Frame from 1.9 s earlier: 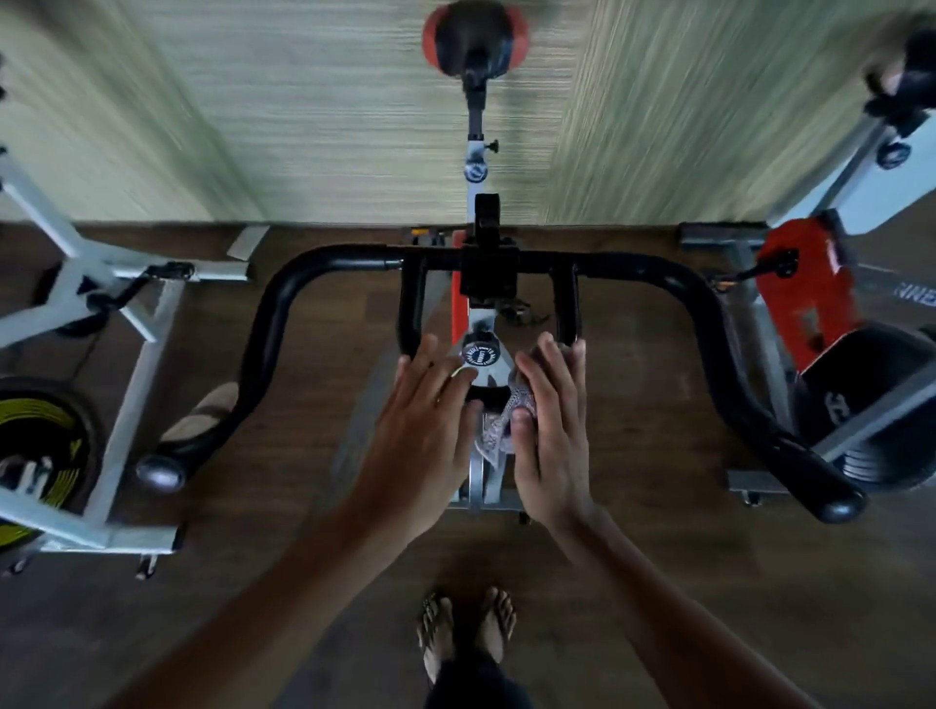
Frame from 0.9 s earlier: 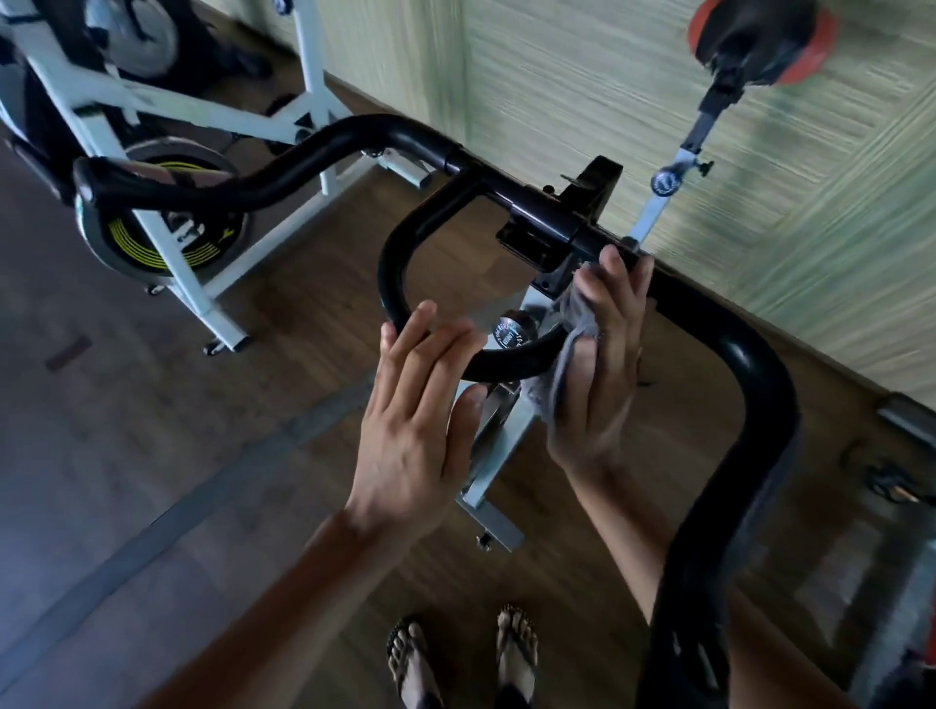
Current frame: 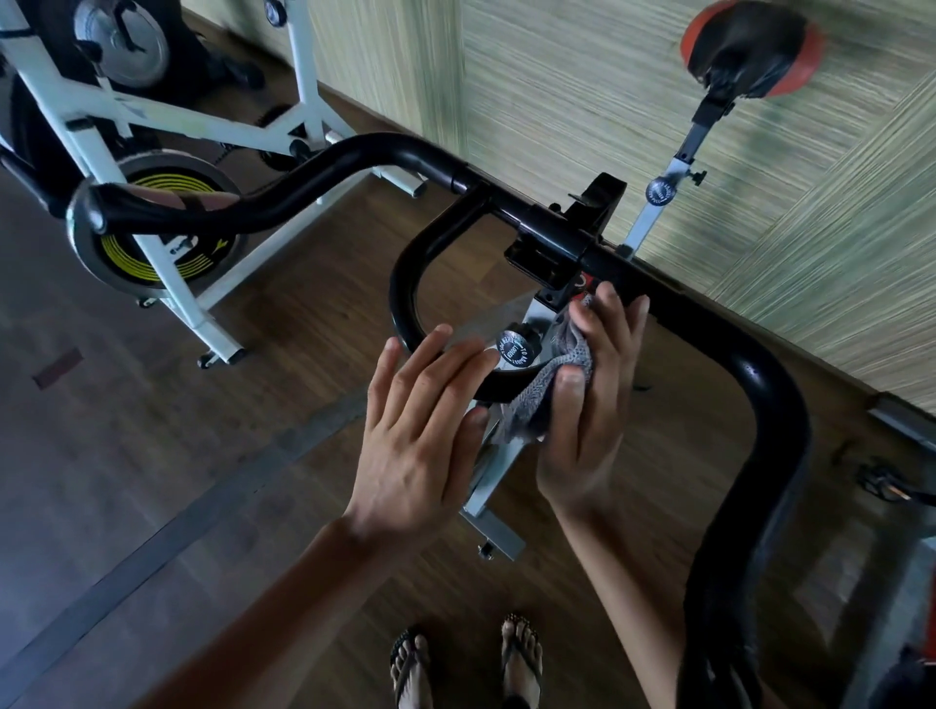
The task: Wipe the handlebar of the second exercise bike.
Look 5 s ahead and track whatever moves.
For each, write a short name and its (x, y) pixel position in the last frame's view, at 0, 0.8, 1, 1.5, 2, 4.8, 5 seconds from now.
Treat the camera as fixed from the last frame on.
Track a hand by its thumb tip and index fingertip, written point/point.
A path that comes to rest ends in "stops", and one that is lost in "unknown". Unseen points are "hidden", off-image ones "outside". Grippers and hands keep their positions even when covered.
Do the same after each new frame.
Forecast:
gray cleaning cloth: (544, 373) (508, 420) (491, 468) (305, 365) (315, 338) (449, 397) (479, 376)
left hand: (466, 396)/(478, 346) (412, 364)/(444, 335) (371, 342)/(411, 317) (191, 131)/(261, 148) (222, 265)/(261, 254) (346, 343)/(397, 355) (408, 331)/(406, 320)
right hand: (583, 358)/(580, 311) (549, 384)/(601, 349) (533, 408)/(596, 355) (345, 325)/(406, 279) (332, 319)/(367, 280) (448, 406)/(466, 430) (494, 363)/(475, 431)

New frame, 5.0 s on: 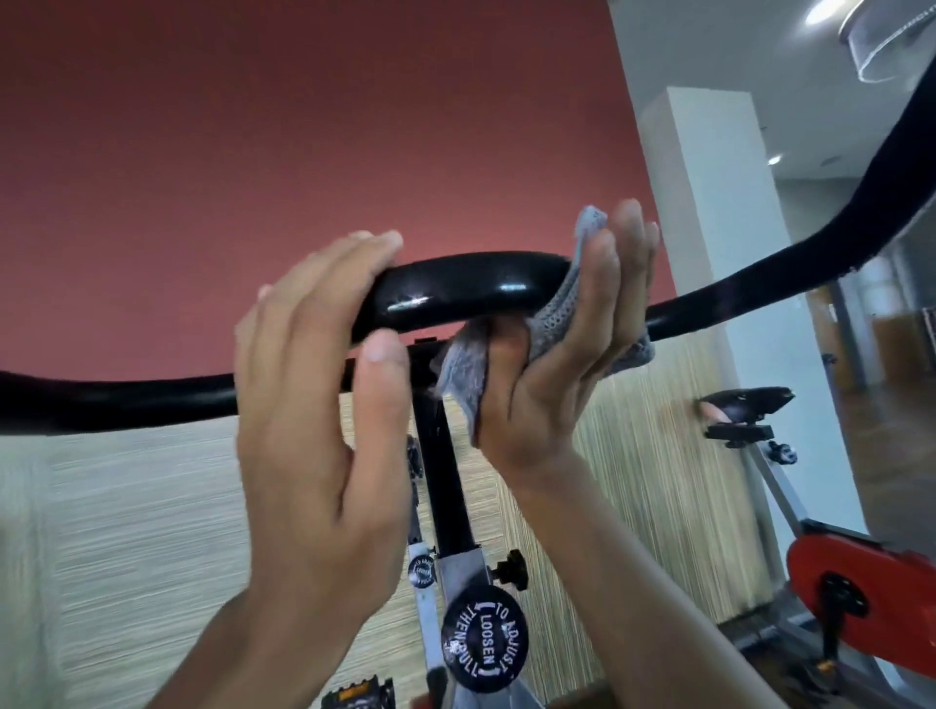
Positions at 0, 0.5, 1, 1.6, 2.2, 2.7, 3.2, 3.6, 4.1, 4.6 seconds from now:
gray cleaning cloth: (534, 333) (531, 333) (512, 369) (602, 395) (626, 298) (547, 258) outside outside outside outside
left hand: (381, 341)/(394, 246) (401, 388)/(340, 303) (400, 397)/(354, 314) (313, 288)/(376, 301) (360, 246)/(376, 312) (390, 272)/(390, 304) (606, 98)/(634, 137) (692, 146)/(695, 202) outside outside
right hand: (531, 295)/(627, 231) (538, 298)/(648, 284) (516, 346)/(605, 303) (598, 287)/(589, 256) (506, 276)/(521, 319) (517, 236)/(515, 286) (673, 17)/(653, 68) (764, 108)/(733, 151) (853, 56)/(759, 122) outside/(833, 41)

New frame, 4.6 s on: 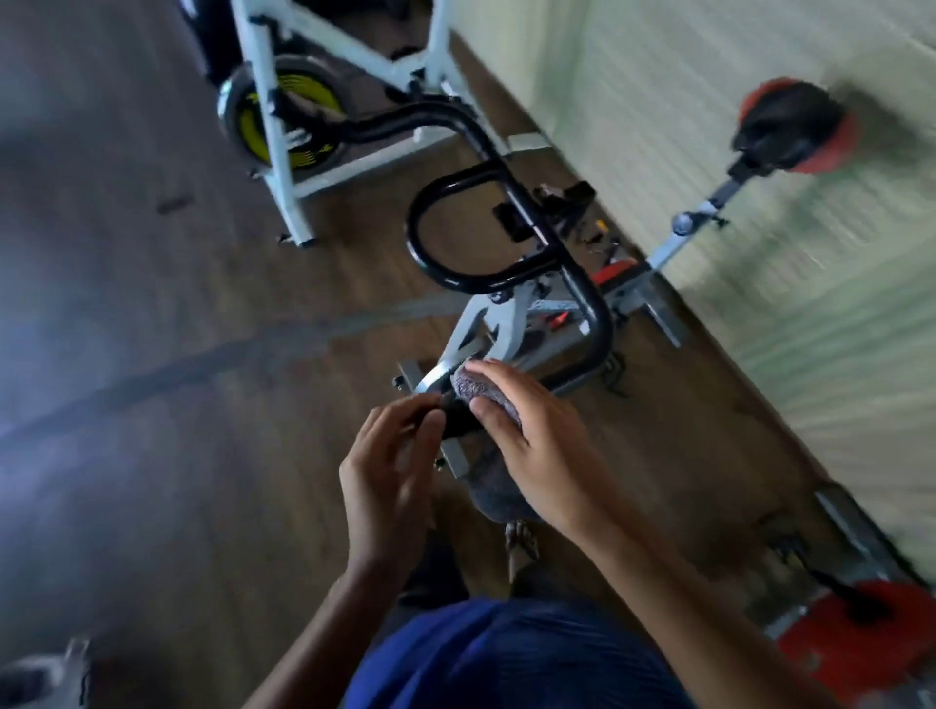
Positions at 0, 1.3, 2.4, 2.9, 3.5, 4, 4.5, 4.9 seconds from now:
gray cleaning cloth: (490, 439) (574, 408) (603, 311) (606, 297) (596, 299) (612, 300) (593, 390) (474, 459)
left hand: (436, 419)/(437, 403) (540, 450)/(501, 396) (606, 383)/(573, 364) (606, 381)/(577, 361) (608, 384)/(575, 360) (605, 384)/(577, 360) (460, 420)/(442, 391) (416, 459)/(413, 415)
right hand: (470, 402)/(461, 364) (568, 386)/(549, 361) (598, 301)/(569, 309) (585, 278)/(558, 288) (588, 287)/(557, 285) (597, 282)/(563, 280) (574, 358)/(537, 338) (472, 453)/(463, 422)

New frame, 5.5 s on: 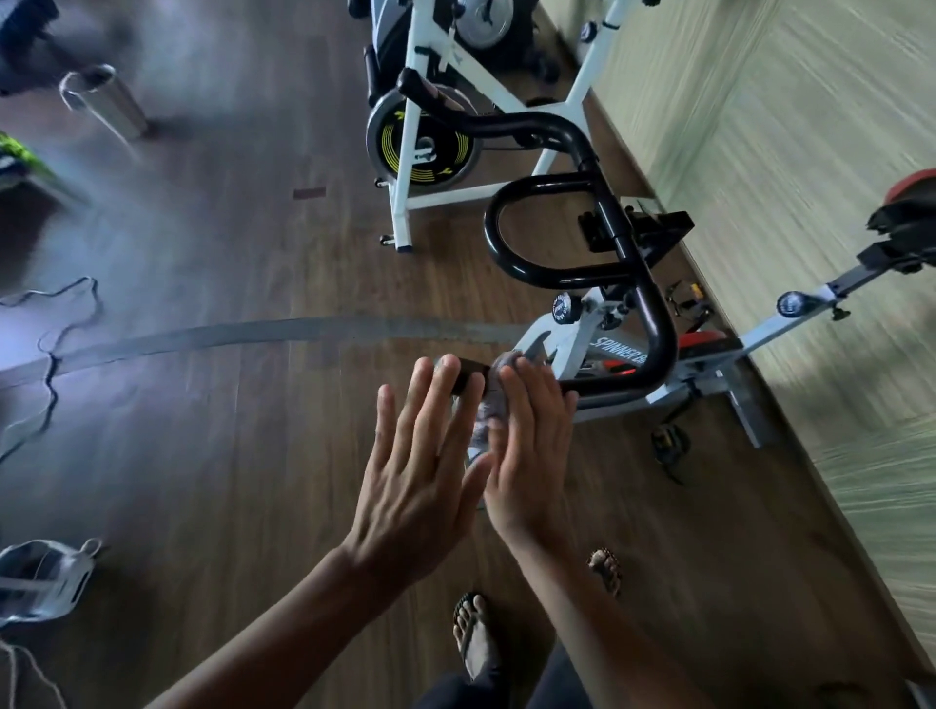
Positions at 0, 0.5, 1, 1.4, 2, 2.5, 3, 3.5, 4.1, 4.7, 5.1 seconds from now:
gray cleaning cloth: (494, 406) (525, 422) (586, 409) (638, 404) (655, 390) (676, 348) (641, 288) (670, 292) (609, 291) (502, 210) (494, 229)
left hand: (480, 442)/(462, 371) (493, 451)/(499, 381) (542, 454)/(550, 385) (579, 441)/(575, 370) (603, 429)/(583, 366) (651, 412)/(628, 359) (668, 370)/(626, 362) (661, 367)/(625, 346) (470, 284)/(477, 259) (451, 163)/(471, 153) (489, 182)/(521, 185)
right hand: (503, 406)/(516, 359) (557, 406)/(560, 366) (601, 403)/(596, 370) (645, 393)/(629, 361) (651, 384)/(632, 359) (672, 335)/(641, 329) (645, 282)/(619, 278) (663, 269)/(626, 265) (612, 216)/(578, 194) (547, 171)/(542, 133) (567, 198)/(592, 166)

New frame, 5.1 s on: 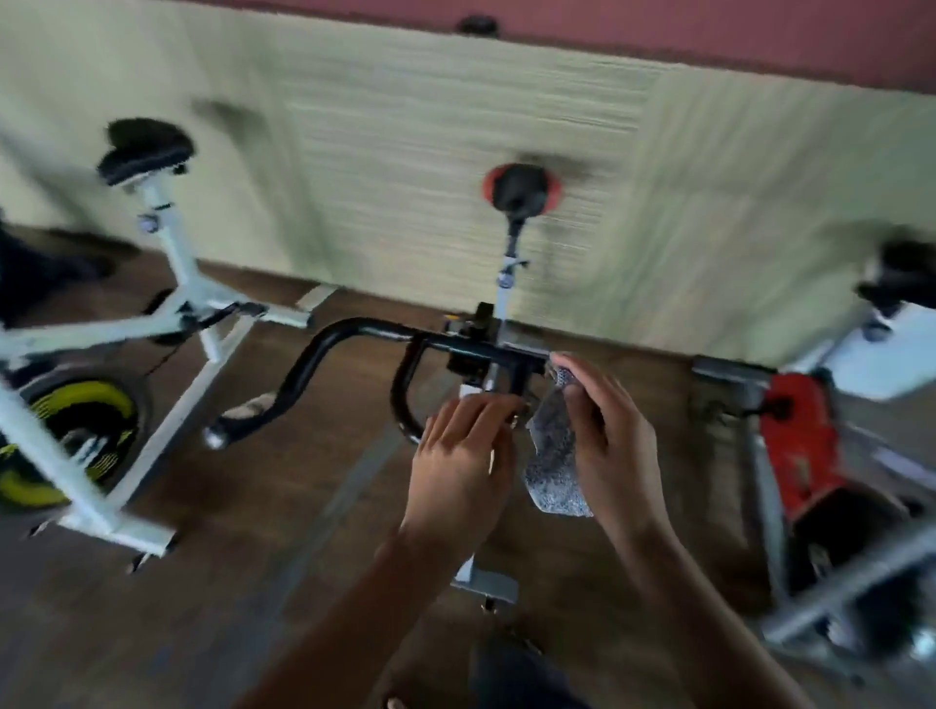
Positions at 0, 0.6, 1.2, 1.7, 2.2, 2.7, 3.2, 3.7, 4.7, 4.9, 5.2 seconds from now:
gray cleaning cloth: (556, 450) (634, 474) (587, 491) (607, 515) (624, 508) (622, 516) (619, 518) (622, 494) (611, 401) (592, 382) (579, 373)
left hand: (501, 430)/(518, 408) (618, 423)/(630, 419) (570, 452)/(597, 454) (597, 517)/(629, 500) (620, 526)/(649, 515) (624, 542)/(663, 539) (626, 536)/(666, 526) (613, 501)/(648, 490) (607, 415)/(619, 383) (601, 398)/(601, 366) (588, 389)/(585, 360)
right hand: (583, 389)/(564, 359) (686, 441)/(694, 403) (623, 467)/(646, 459) (642, 518)/(653, 489) (682, 530)/(689, 503) (700, 542)/(712, 505) (692, 548)/(686, 513) (630, 535)/(636, 528) (632, 432)/(635, 415) (615, 413)/(619, 386) (613, 408)/(612, 379)

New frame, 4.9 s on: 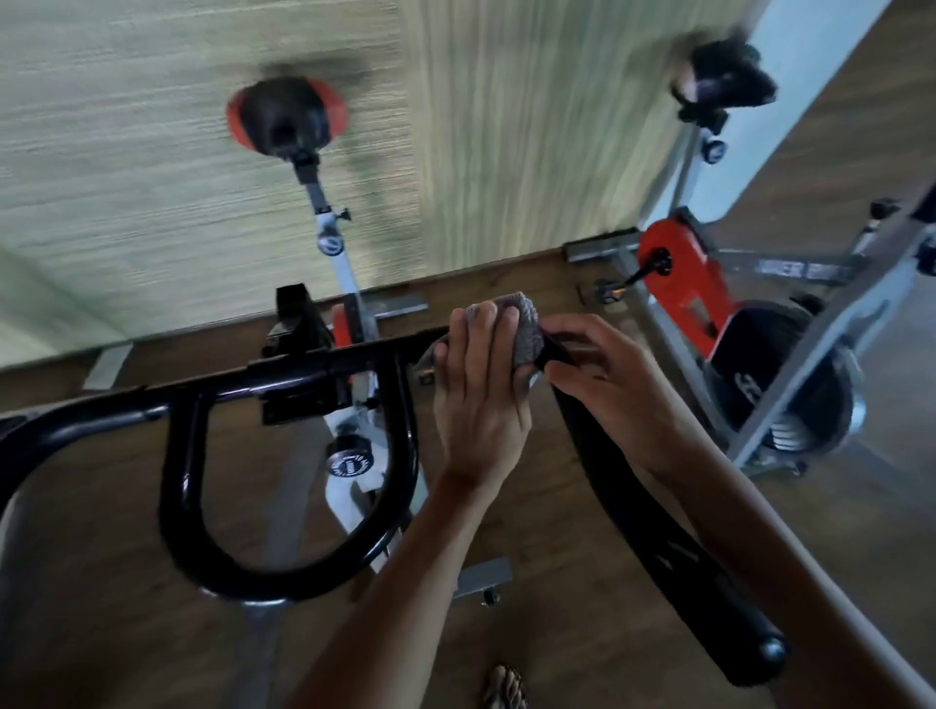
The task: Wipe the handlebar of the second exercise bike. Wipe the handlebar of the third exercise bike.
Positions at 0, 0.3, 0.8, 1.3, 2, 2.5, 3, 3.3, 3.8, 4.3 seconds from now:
gray cleaning cloth: (494, 336) (471, 331) (470, 328) (475, 341) (402, 416) (353, 467) (433, 461) outside outside outside
left hand: (518, 354)/(496, 308) (493, 349)/(470, 308) (498, 341)/(483, 303) (480, 335)/(482, 316) (388, 463)/(379, 397) (242, 516)/(271, 466) (326, 447)/(364, 416) (827, 404)/(826, 368) outside outside
right hand: (547, 367)/(535, 326) (539, 361)/(520, 319) (544, 361)/(525, 313) (547, 392)/(534, 336) (365, 454)/(363, 414) (329, 491)/(362, 423) (435, 469)/(472, 389) outside outside outside

